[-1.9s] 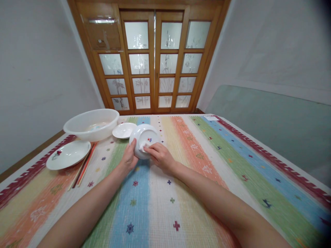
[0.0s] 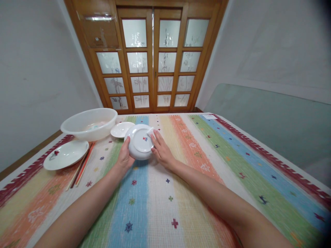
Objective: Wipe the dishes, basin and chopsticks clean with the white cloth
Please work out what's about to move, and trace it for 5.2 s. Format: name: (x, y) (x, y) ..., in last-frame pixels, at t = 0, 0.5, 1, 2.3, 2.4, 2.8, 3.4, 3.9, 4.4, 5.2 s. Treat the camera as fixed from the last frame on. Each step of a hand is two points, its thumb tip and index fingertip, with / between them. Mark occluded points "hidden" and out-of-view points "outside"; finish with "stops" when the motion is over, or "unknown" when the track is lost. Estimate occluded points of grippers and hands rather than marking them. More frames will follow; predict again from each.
pale blue-white plate: (141, 142) (144, 144) (135, 138) (140, 139) (140, 138) (140, 136) (148, 143) (145, 139) (146, 141) (145, 144)
small white cloth: (151, 132) (153, 131) (150, 138) (134, 149) (134, 148) (136, 148) (161, 130) (143, 142) (139, 146) (147, 140)
left hand: (131, 136)/(135, 133) (132, 137)/(138, 135) (121, 133)/(125, 129) (133, 139)/(140, 137) (132, 139)/(140, 136) (133, 139)/(138, 134) (137, 142)/(142, 140) (137, 140)/(140, 135) stops
right hand: (151, 150)/(152, 134) (155, 145)/(156, 129) (146, 157)/(150, 139) (138, 164)/(135, 148) (139, 162)/(136, 147) (140, 165)/(138, 147) (161, 138)/(161, 126) (145, 159)/(142, 141) (144, 162)/(141, 145) (150, 153)/(147, 139)

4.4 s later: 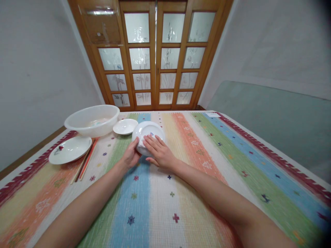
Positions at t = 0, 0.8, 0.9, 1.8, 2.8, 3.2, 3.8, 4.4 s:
pale blue-white plate: (148, 138) (147, 141) (147, 140) (149, 141) (150, 141) (151, 144) (155, 154) (151, 144)
small white cloth: (142, 143) (149, 136) (151, 135) (150, 141) (151, 141) (149, 144) (150, 140) (150, 134)
left hand: (139, 137)/(143, 133) (138, 136)/(141, 133) (138, 136)/(140, 132) (143, 139)/(145, 138) (143, 139)/(146, 139) (144, 140)/(146, 139) (151, 146)/(152, 148) (146, 140)/(149, 138)
right hand: (146, 159)/(143, 141) (152, 150)/(149, 136) (152, 150)/(149, 136) (156, 144)/(152, 143) (156, 145)/(155, 145) (155, 146)/(155, 146) (154, 146)/(149, 136) (152, 150)/(151, 133)

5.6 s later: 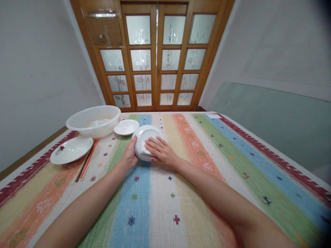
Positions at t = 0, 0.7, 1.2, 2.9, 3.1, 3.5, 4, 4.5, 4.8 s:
pale blue-white plate: (147, 143) (148, 143) (149, 137) (150, 141) (155, 145) (180, 140) (202, 137) stops
small white cloth: (145, 149) (150, 144) (154, 140) (165, 140) (168, 145) (193, 140) (215, 140) (217, 132) (186, 134)
left hand: (137, 135)/(141, 134) (133, 135)/(138, 134) (136, 134)/(146, 135) (136, 138)/(138, 136) (140, 140)/(143, 137) (144, 141)/(148, 139) (145, 141)/(149, 141) (125, 137)/(124, 137) (123, 133)/(121, 132)
right hand: (150, 158)/(144, 147) (163, 135)/(161, 138) (152, 149)/(151, 149) (167, 136)/(167, 140) (166, 141)/(166, 143) (190, 138)/(189, 139) (214, 139)/(213, 142) (216, 131)/(222, 131) (189, 137)/(188, 136)

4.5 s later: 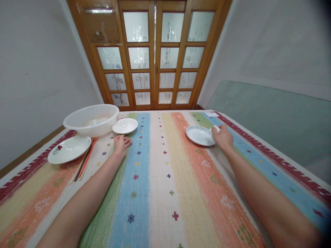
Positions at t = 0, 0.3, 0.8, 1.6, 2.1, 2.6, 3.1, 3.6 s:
small white bowl: (125, 126) (125, 126) (128, 129) (150, 136) (157, 145) (155, 142) (153, 143) (152, 141)
small white cloth: (215, 130) (184, 132) (161, 144) (157, 130) (157, 130) (145, 142) (155, 136) (143, 146)
left hand: (124, 136)/(123, 135) (122, 132)/(120, 131) (125, 136)/(122, 130) (142, 139)/(142, 134) (147, 142)/(149, 135) (143, 139)/(146, 134) (142, 139)/(146, 135) (139, 138)/(144, 136)
right hand: (214, 129)/(219, 128) (188, 135)/(186, 134) (166, 147)/(164, 145) (162, 134)/(160, 135) (162, 134)/(159, 134) (147, 145)/(146, 145) (159, 139)/(158, 139) (144, 148)/(147, 150)

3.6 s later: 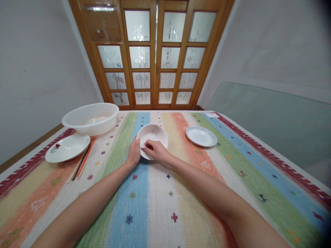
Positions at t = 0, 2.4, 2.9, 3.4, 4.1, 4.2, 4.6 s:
small white bowl: (152, 141) (149, 140) (147, 140) (152, 143) (159, 148) stops
small white cloth: (142, 145) (148, 157) (157, 142) (160, 132) (155, 137) (152, 137) (145, 141)
right hand: (144, 148)/(146, 150) (151, 158)/(149, 158) (162, 142)/(160, 142) (163, 135)/(162, 133) (157, 135)/(154, 133) (155, 137)/(151, 135) (147, 144)/(144, 142)

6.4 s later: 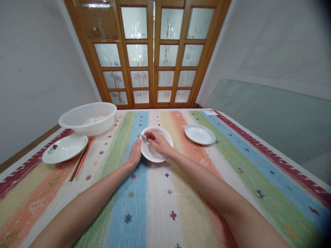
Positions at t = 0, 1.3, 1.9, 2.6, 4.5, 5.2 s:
small white bowl: (156, 144) (151, 141) (152, 141) (147, 140) stops
small white cloth: (144, 138) (149, 131) (141, 141) (153, 147) (142, 151) (155, 140)
left hand: (140, 138)/(147, 140) (137, 137)/(143, 136) (137, 138)/(144, 139) (133, 137)/(139, 136) stops
right hand: (149, 140)/(144, 135) (153, 140)/(150, 132) (145, 148)/(140, 140) (152, 144)/(155, 146) (144, 157)/(142, 151) (156, 141)/(157, 141)

